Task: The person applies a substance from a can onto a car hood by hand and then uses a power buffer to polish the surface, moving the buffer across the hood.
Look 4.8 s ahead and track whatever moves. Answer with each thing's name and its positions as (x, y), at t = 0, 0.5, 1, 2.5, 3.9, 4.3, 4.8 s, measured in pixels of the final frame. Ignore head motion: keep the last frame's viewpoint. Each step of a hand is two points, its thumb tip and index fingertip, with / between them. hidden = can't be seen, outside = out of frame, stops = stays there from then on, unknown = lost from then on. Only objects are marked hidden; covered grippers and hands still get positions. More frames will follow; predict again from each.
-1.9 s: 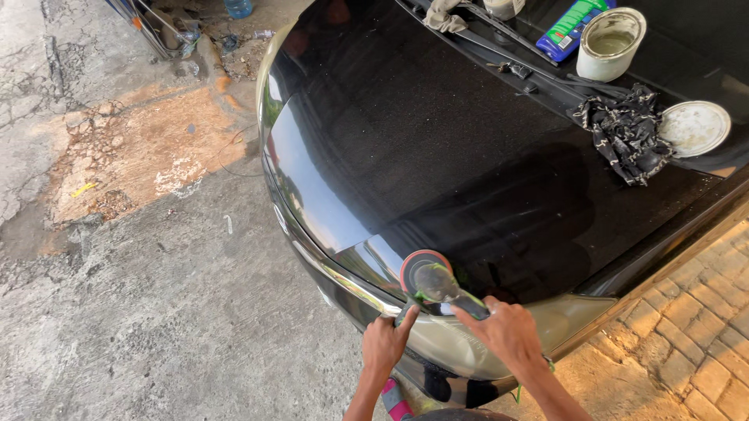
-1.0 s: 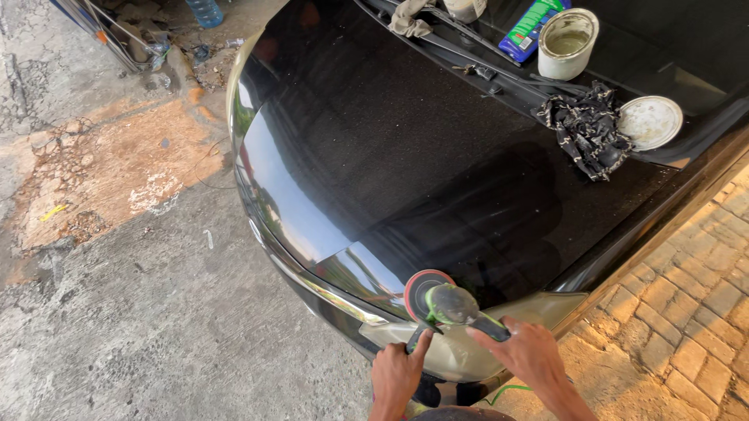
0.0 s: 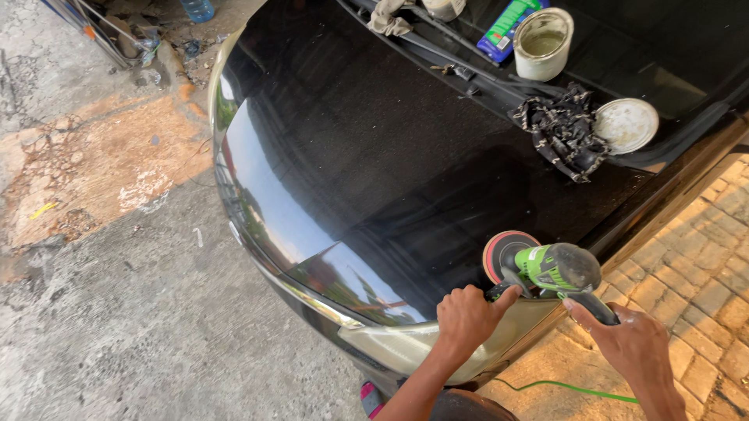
green power buffer with orange pad: (552, 268) (426, 308) (382, 321) (384, 318) (365, 328) (442, 295) (497, 295)
left hand: (520, 294)/(476, 316) (400, 334)/(379, 350) (361, 346)/(336, 375) (361, 340)/(334, 370) (345, 352)/(326, 380) (417, 322)/(390, 351) (465, 318)/(428, 344)
right hand: (571, 309)/(607, 330) (450, 351)/(478, 345) (399, 364)/(428, 358) (408, 361)/(415, 347) (377, 359)/(414, 358) (463, 332)/(490, 338) (517, 338)/(544, 356)

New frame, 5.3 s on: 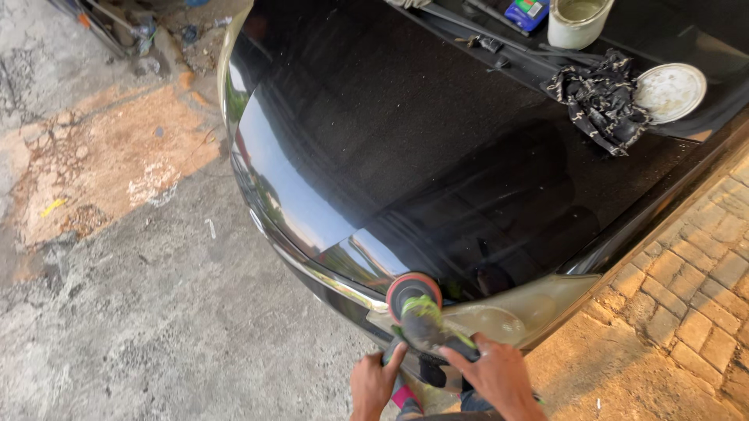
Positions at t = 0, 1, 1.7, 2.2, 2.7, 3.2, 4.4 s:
green power buffer with orange pad: (421, 318) (587, 234) (494, 246) (562, 195) (489, 229) (467, 254) (436, 234)
left hand: (404, 347)/(387, 368) (562, 258)/(516, 286) (475, 273)/(450, 298) (536, 220)/(496, 247) (469, 256)/(439, 282) (449, 280)/(422, 306) (463, 266)/(398, 235)
right hand: (446, 351)/(474, 354) (612, 274)/(638, 292) (524, 277)/(554, 268) (587, 224)/(621, 226) (517, 260)/(538, 262) (482, 284)/(488, 276) (440, 276)/(471, 248)

